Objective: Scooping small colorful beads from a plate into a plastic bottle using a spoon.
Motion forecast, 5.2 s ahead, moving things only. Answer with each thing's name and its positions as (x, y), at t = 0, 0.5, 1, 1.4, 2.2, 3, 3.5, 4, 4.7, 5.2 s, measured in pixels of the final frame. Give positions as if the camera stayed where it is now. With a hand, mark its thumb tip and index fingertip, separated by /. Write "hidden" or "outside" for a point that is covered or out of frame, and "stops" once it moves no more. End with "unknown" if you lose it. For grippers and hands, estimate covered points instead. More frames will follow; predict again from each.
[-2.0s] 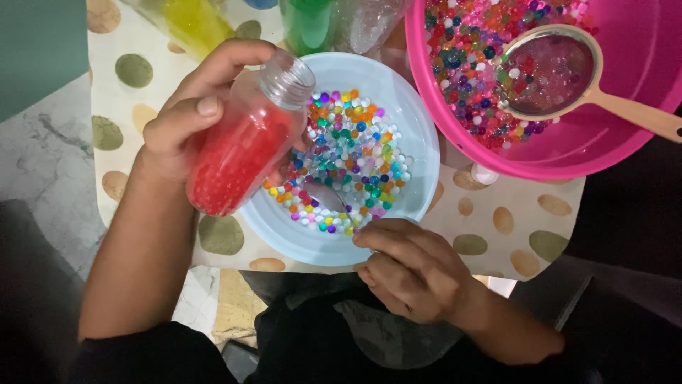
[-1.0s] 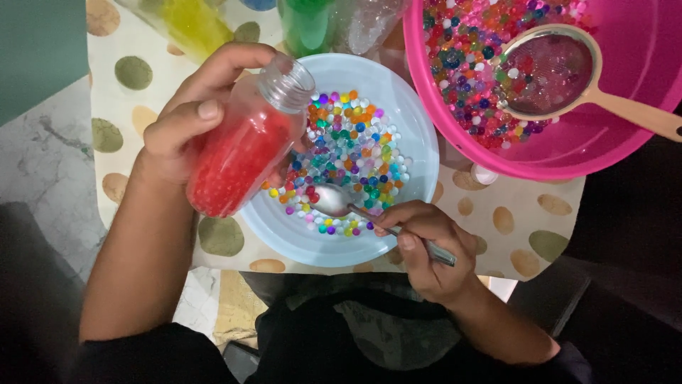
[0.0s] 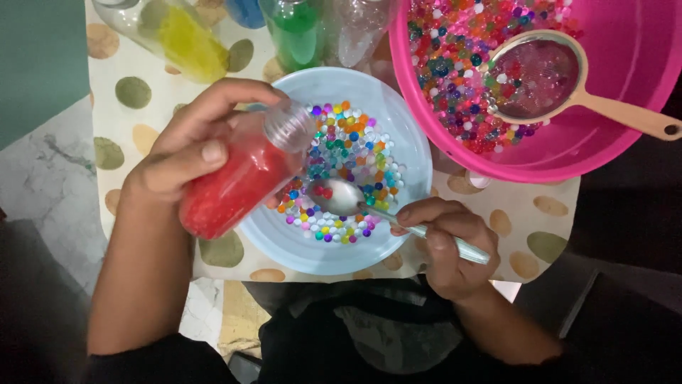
clear plastic bottle of red beads: (245, 174) (262, 182) (260, 180) (221, 151) (238, 150) (239, 152) (241, 154) (243, 157) stops
metal spoon: (390, 218) (418, 180) (396, 173) (392, 182) (349, 212) (355, 214) (334, 211) (343, 209) (397, 202) (379, 226)
left hand: (223, 161)/(274, 109) (265, 164)/(303, 123) (265, 159)/(302, 119) (178, 122)/(238, 83) (207, 122)/(260, 85) (212, 126)/(256, 80) (218, 127)/(266, 90) (219, 130)/(273, 94) (221, 138)/(271, 96) (225, 137)/(272, 93)
right hand: (435, 234)/(429, 231) (471, 246)/(471, 232) (427, 244)/(435, 232) (444, 231)/(431, 217) (377, 233)/(375, 230) (383, 239)/(382, 227) (350, 241)/(353, 227) (370, 208)/(362, 206) (440, 250)/(434, 234) (420, 261)/(415, 252)

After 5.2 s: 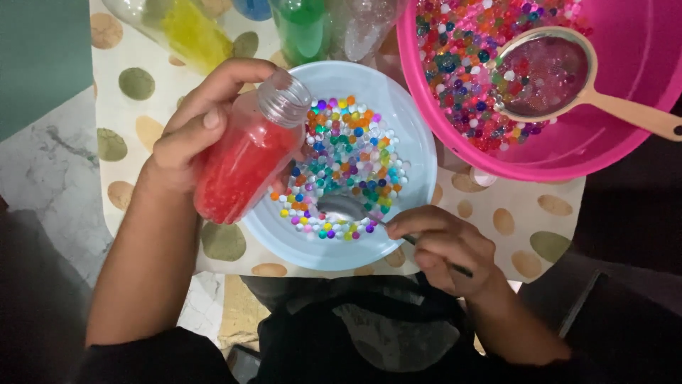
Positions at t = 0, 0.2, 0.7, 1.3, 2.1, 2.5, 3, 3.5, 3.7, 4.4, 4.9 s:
clear plastic bottle of red beads: (249, 150) (249, 150) (250, 150) (254, 156) (270, 166) (260, 161) (220, 125) (249, 146) (244, 143) (239, 135) (242, 136)
metal spoon: (382, 223) (387, 223) (379, 224) (410, 209) (407, 153) (416, 149) (400, 171) (409, 181) (414, 185) (349, 190) (348, 191)
left hand: (229, 131)/(276, 87) (228, 126)/(277, 87) (228, 128)/(279, 87) (233, 135)/(280, 93) (268, 141)/(310, 111) (250, 132)/(295, 106) (178, 94)/(241, 79) (217, 120)/(274, 95) (208, 118)/(264, 85) (206, 108)/(254, 67) (211, 108)/(261, 73)
right hand: (422, 259)/(417, 250) (426, 235)/(412, 228) (415, 224)/(404, 226) (469, 224)/(454, 221) (458, 222)/(467, 239) (487, 222)/(473, 219) (441, 233)/(434, 219) (448, 197)/(434, 190) (457, 188)/(442, 191) (372, 244)/(381, 231) (371, 210)/(368, 205)

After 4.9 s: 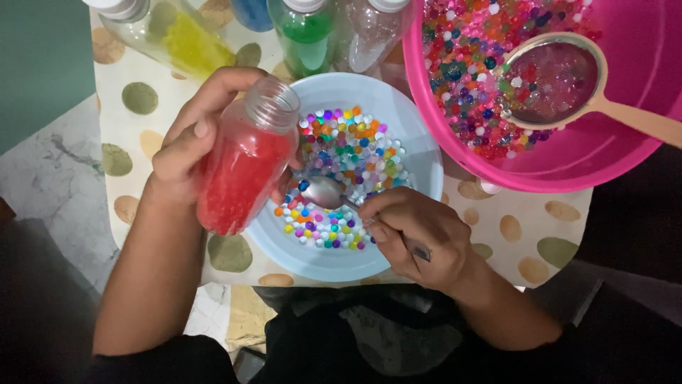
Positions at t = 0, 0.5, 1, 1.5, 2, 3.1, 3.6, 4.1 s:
metal spoon: (354, 207) (374, 207) (343, 212) (344, 207) (350, 207) (388, 215) (414, 221) (385, 231)
left hand: (215, 133)/(265, 93) (216, 138)/(269, 99) (219, 137)/(271, 100) (218, 140)/(273, 102) (221, 142)/(272, 101) (223, 144)/(274, 102) stops
right hand: (377, 227)/(374, 220) (409, 229)/(397, 219) (366, 273)/(381, 253) (364, 272)/(377, 249) (376, 222)/(372, 216) (422, 212)/(410, 207) (456, 263)/(446, 250) (410, 273)/(414, 259)

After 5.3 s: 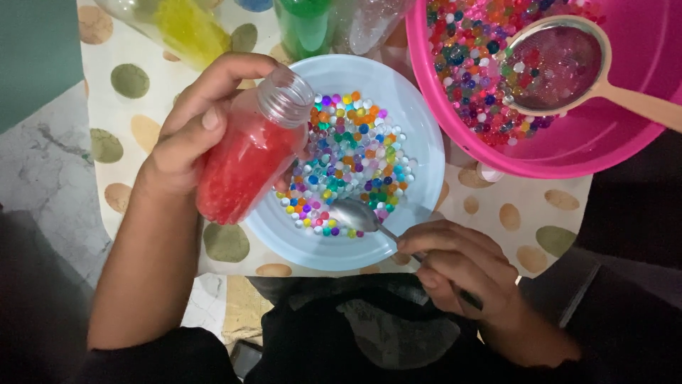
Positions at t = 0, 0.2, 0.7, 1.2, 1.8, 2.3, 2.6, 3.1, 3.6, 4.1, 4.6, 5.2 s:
clear plastic bottle of red beads: (253, 148) (254, 147) (251, 148) (252, 149) (253, 150) (279, 182) (281, 180) (223, 159) (161, 98) (180, 89) (194, 92) (204, 95)
metal spoon: (391, 236) (392, 231) (377, 225) (364, 212) (374, 218) (439, 181) (425, 169) (410, 159) (382, 191) (359, 149) (381, 173) (383, 173)
left hand: (227, 126)/(278, 82) (230, 126)/(280, 83) (225, 124)/(276, 81) (227, 129)/(277, 84) (231, 126)/(280, 86) (284, 158)/(322, 121) (288, 154)/(324, 118) (221, 216)/(252, 116) (132, 156)/(152, 30) (94, 89)/(124, 14) (119, 91)/(153, 23) (136, 97)/(166, 26)
right hand: (424, 275)/(423, 264) (430, 257)/(421, 252) (421, 245)/(412, 242) (404, 245)/(395, 235) (407, 229)/(399, 226) (502, 213)/(490, 219) (468, 255)/(472, 230) (439, 216)/(435, 195) (417, 236)/(406, 220) (395, 198)/(388, 181) (414, 204)/(410, 197) (416, 197)/(412, 188)

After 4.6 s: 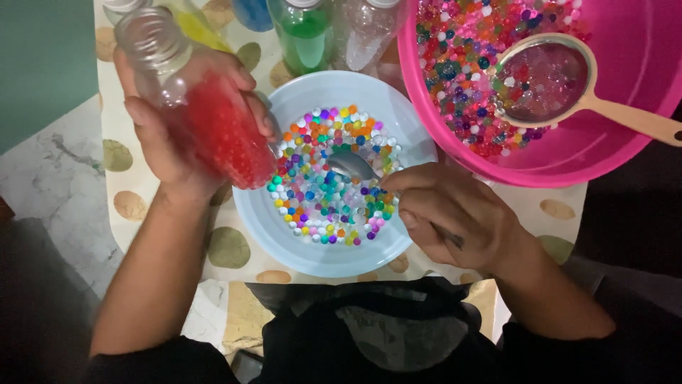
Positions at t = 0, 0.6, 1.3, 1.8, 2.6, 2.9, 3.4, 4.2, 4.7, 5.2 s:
clear plastic bottle of red beads: (202, 105) (212, 107) (214, 109) (219, 110) (218, 111) (217, 111) (225, 118) (268, 179) (216, 148) (226, 141)
metal spoon: (377, 180) (380, 180) (391, 179) (403, 191) (386, 187) (388, 186) (389, 185) (400, 153) (350, 152) (364, 208)
left hand: (135, 103)/(168, 43) (151, 109)/(179, 45) (151, 108)/(180, 43) (156, 110)/(184, 43) (157, 109)/(192, 47) (156, 109)/(192, 47) (173, 107)/(207, 43) (267, 146)/(313, 128) (162, 111)/(255, 104) (177, 100)/(264, 90)
right hand: (409, 210)/(406, 203) (411, 204)/(407, 195) (424, 178)/(410, 175) (445, 220)/(432, 213) (414, 185)/(402, 186) (418, 181)/(402, 182) (424, 183)/(410, 183) (450, 222)/(448, 200) (383, 200)/(377, 190) (406, 242)/(393, 234)

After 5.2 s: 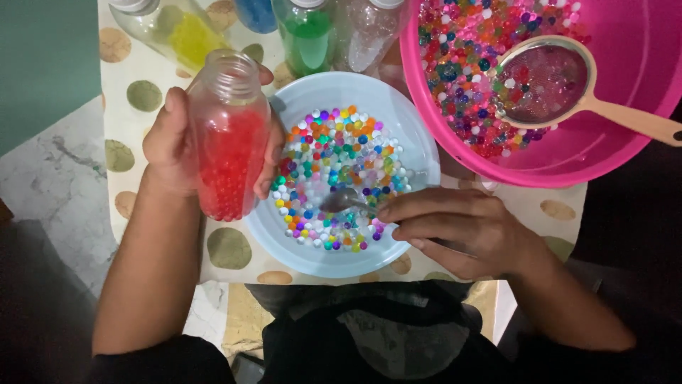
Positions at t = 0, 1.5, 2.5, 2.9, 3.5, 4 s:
clear plastic bottle of red beads: (229, 139) (229, 138) (231, 138) (233, 140) (238, 141) (265, 151)
metal spoon: (365, 207) (348, 194) (349, 217) (362, 218) (383, 205) (413, 181)
left hand: (182, 97)/(268, 89) (181, 95)/(268, 88) (181, 97)/(269, 89) (184, 100)/(270, 90) (193, 104)/(274, 92) (243, 140)/(304, 77)
right hand: (408, 240)/(395, 233) (374, 213)/(368, 208) (386, 235)/(374, 230) (384, 210)/(378, 220) (419, 200)/(407, 203) (462, 202)/(449, 193)

